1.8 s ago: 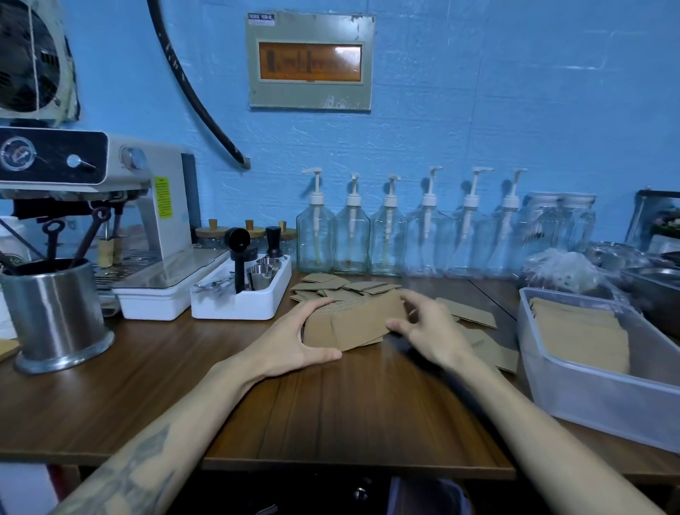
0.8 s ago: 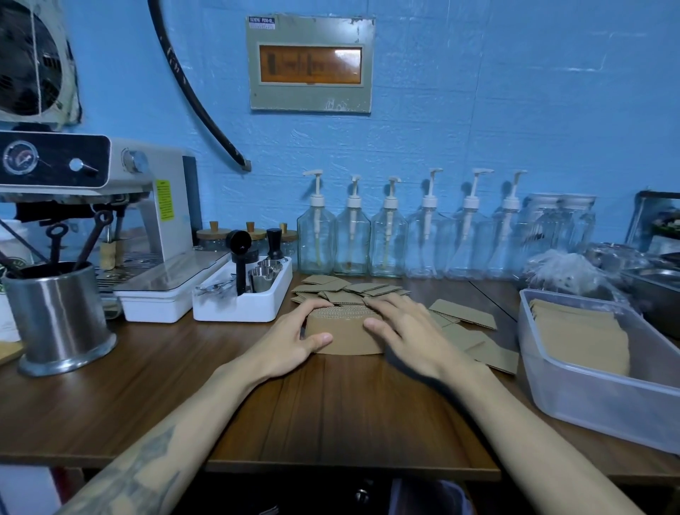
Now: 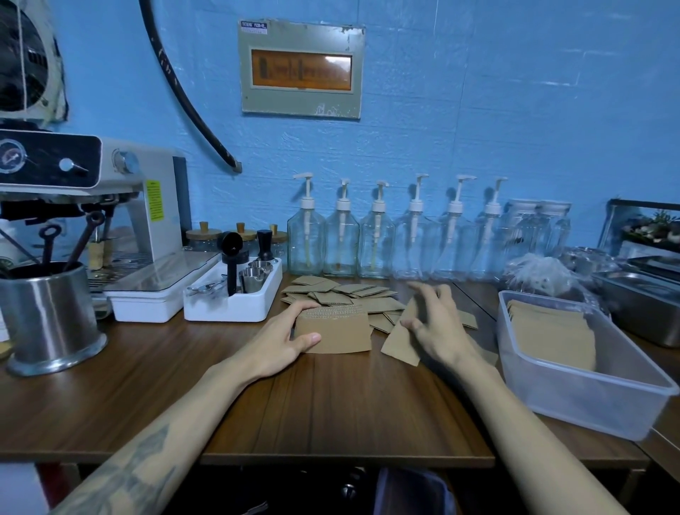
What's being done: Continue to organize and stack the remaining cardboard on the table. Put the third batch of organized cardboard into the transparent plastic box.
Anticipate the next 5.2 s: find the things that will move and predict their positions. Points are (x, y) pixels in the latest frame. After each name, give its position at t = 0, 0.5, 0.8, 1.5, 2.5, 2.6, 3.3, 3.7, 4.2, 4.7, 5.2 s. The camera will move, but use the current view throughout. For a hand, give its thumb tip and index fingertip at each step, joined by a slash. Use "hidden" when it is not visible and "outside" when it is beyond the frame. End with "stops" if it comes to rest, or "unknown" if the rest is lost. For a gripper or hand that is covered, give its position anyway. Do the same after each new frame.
stack of brown cardboard sleeves: (334, 330) (332, 328) (332, 329) (332, 331) (331, 334) (331, 333) (471, 305) (576, 327) (567, 345) (554, 345) (552, 345)
brown cardboard sleeve: (410, 331) (384, 310) (380, 293) hidden hidden hidden hidden hidden hidden hidden hidden
left hand: (320, 333)/(321, 305) (318, 332)/(319, 301) (320, 338)/(320, 303) (328, 327)/(322, 297) (319, 308)/(325, 310) (321, 308)/(325, 309) (404, 297)/(410, 299) (496, 319)/(493, 319) (508, 321)/(512, 317) (504, 327)/(508, 322) (505, 313)/(507, 321)
right hand: (401, 318)/(408, 283) (379, 328)/(382, 288) (378, 310)/(384, 270) (339, 332)/(343, 294) (328, 332)/(333, 311) (328, 331)/(334, 311) (470, 300)/(478, 285) (568, 322)/(584, 303) (562, 346)/(568, 325) (552, 350)/(544, 315) (550, 348)/(549, 313)

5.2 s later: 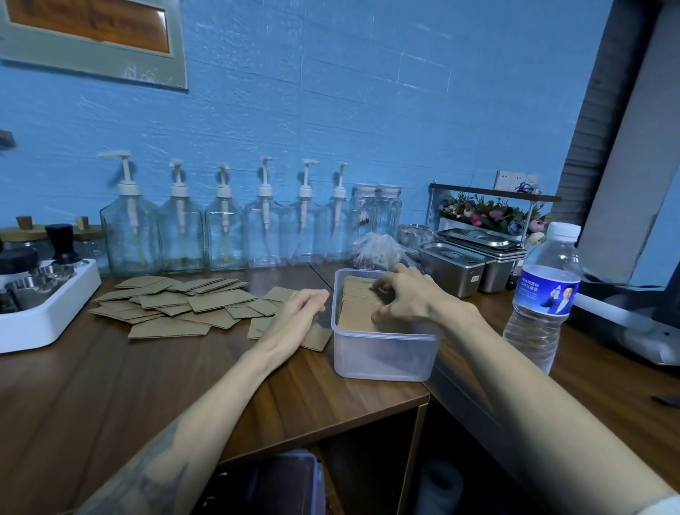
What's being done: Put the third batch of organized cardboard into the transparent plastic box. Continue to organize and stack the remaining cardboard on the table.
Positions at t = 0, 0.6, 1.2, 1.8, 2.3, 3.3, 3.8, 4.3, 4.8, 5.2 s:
stack of brown cardboard sleeves: hidden hidden hidden hidden (237, 334) (194, 327) (186, 328) (182, 331) (198, 333) (198, 336)
brown cardboard sleeve: hidden hidden hidden hidden hidden (268, 327) (268, 330) (227, 327) hidden hidden
left hand: (324, 291)/(334, 298) (320, 298)/(331, 299) (288, 302)/(292, 295) (195, 328)/(203, 313) (191, 326)/(194, 307) (166, 331)/(167, 313) (160, 331)/(159, 312) (170, 334)/(174, 312) (185, 334)/(181, 317) (187, 332)/(185, 319)
right hand: (371, 316)/(373, 285) (373, 305)/(374, 286) (341, 281)/(341, 264) (263, 333)/(280, 324) (231, 356)/(238, 311) (261, 326)/(257, 308) (249, 331)/(268, 307) (244, 314)/(213, 308) (212, 327)/(230, 275) (209, 336)/(207, 312)

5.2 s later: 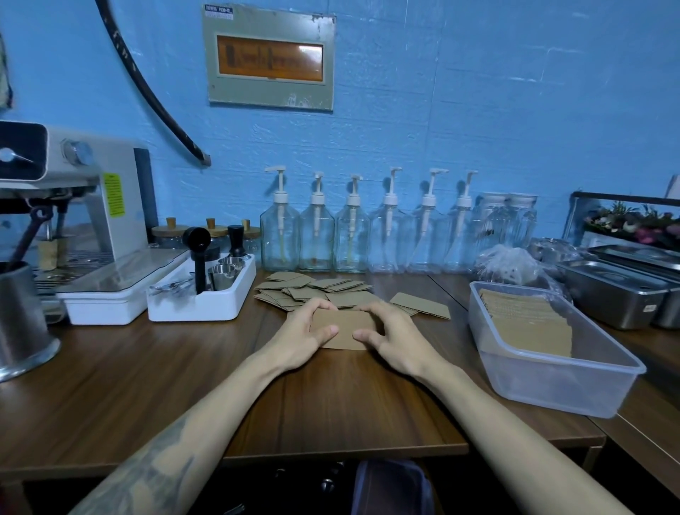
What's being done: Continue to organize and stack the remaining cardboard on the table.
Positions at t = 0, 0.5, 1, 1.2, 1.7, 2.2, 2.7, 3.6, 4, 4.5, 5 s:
stack of brown cardboard sleeves: (345, 329) (336, 324) (338, 321) (338, 321) (336, 321) stops
brown cardboard sleeve: (421, 306) (421, 306) (417, 304) (416, 305) (415, 308) (396, 296) hidden hidden hidden hidden hidden
brown cardboard sleeve: hidden hidden hidden hidden hidden hidden (408, 310) (389, 311) (387, 313) (391, 313) (360, 306)
left hand: (337, 325)/(337, 312) (324, 320)/(326, 307) (326, 316)/(325, 304) (327, 316)/(325, 305) (324, 316)/(322, 305) (321, 316)/(322, 304) (329, 319)/(324, 307) (323, 318)/(317, 305) (324, 319)/(319, 306) (323, 320)/(320, 305) (331, 331)/(318, 306)
right hand: (354, 331)/(352, 309) (386, 301)/(384, 299) (402, 301)/(414, 300) (399, 302)/(413, 298) (399, 309)/(415, 297) (405, 288)/(395, 276) (345, 315)/(336, 283) (389, 311)/(389, 297) (408, 319)/(384, 302) (392, 318)/(391, 297) (380, 297)/(367, 285)

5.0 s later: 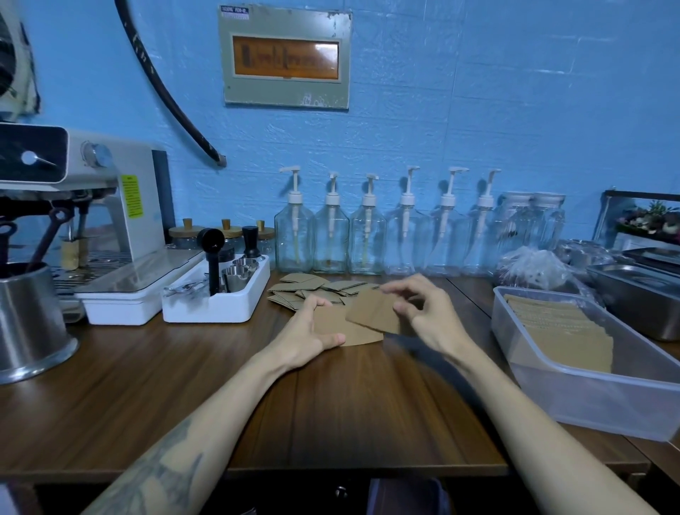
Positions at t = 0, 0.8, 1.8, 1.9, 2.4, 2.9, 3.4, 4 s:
stack of brown cardboard sleeves: (345, 326) (347, 328) (310, 320) stops
brown cardboard sleeve: hidden hidden (361, 303) (361, 303) (360, 305) (372, 304) (326, 311) hidden
left hand: (345, 336)/(331, 310) (344, 327)/(337, 315) (302, 318)/(293, 306) (302, 317)/(294, 306) (301, 316)/(292, 308) (303, 324)/(297, 304) (311, 329)/(293, 306) (302, 316)/(294, 299)
right hand: (397, 301)/(382, 289) (357, 326)/(351, 305) (373, 303)/(369, 302) (372, 297)/(364, 296) (362, 306)/(365, 288) (378, 305)/(375, 289) (335, 302)/(327, 292) (319, 322)/(320, 279)

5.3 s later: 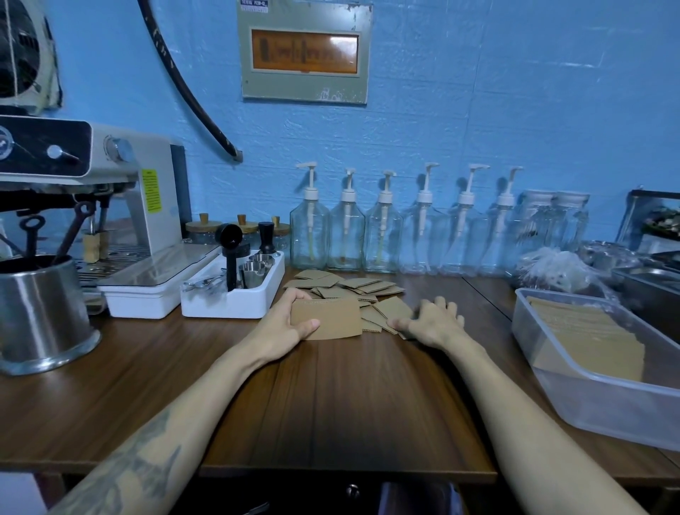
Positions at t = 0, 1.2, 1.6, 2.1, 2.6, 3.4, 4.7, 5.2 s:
stack of brown cardboard sleeves: (327, 319) (327, 323) (330, 320) (346, 310) (377, 299) (374, 303) (373, 304) (354, 308)
brown cardboard sleeve: (396, 312) (354, 306) hidden hidden hidden hidden hidden hidden
brown cardboard sleeve: hidden hidden (317, 275) (317, 275) (326, 275) (323, 280) (320, 273) (345, 306)
left hand: (317, 319)/(313, 304) (315, 297)/(320, 301) (323, 322)/(320, 305) (325, 312)/(318, 296) (325, 276)/(323, 270) (328, 283)/(324, 278) (310, 273)/(297, 241) (341, 306)/(325, 285)
right hand: (388, 319)/(414, 313) (369, 303)/(369, 289) (346, 322)/(350, 281) (359, 315)/(359, 297) (389, 302)/(390, 286) (389, 305)/(388, 290) (386, 308)/(388, 292) (393, 318)/(370, 289)

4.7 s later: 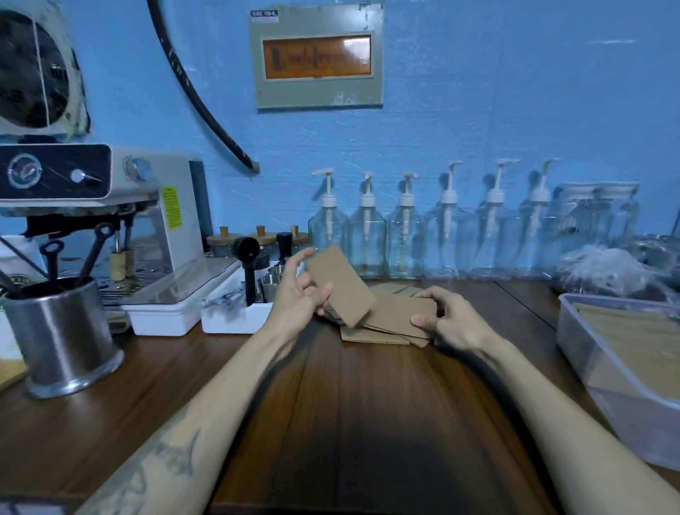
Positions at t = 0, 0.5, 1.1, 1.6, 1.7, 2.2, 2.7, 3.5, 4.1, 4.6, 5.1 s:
stack of brown cardboard sleeves: (398, 315) (378, 321) (373, 323) (375, 322) (385, 318) (430, 316) (428, 316) (420, 315) (398, 321) stops
brown cardboard sleeve: (340, 285) (368, 319) hidden hidden hidden hidden hidden hidden hidden hidden hidden
brown cardboard sleeve: hidden hidden hidden hidden hidden (388, 289) (386, 290) (372, 270) (390, 320) hidden hidden
left hand: (329, 285)/(314, 252) (363, 319)/(346, 297) (367, 318)/(366, 297) (371, 318)/(365, 297) (368, 308)/(360, 291) (386, 283)/(379, 270) (393, 292)/(377, 283) (353, 281)/(342, 261) (383, 323)/(366, 276) (386, 321)/(383, 284) (387, 320)/(383, 288)
right hand: (412, 319)/(414, 301) (420, 331)/(394, 299) (383, 324)/(376, 296) (389, 324)/(383, 300) (403, 320)/(397, 296) (448, 321)/(442, 297) (448, 320)/(441, 298) (439, 318)/(433, 296) (436, 338)/(409, 299) (404, 324)/(397, 292) (411, 319)/(401, 293)

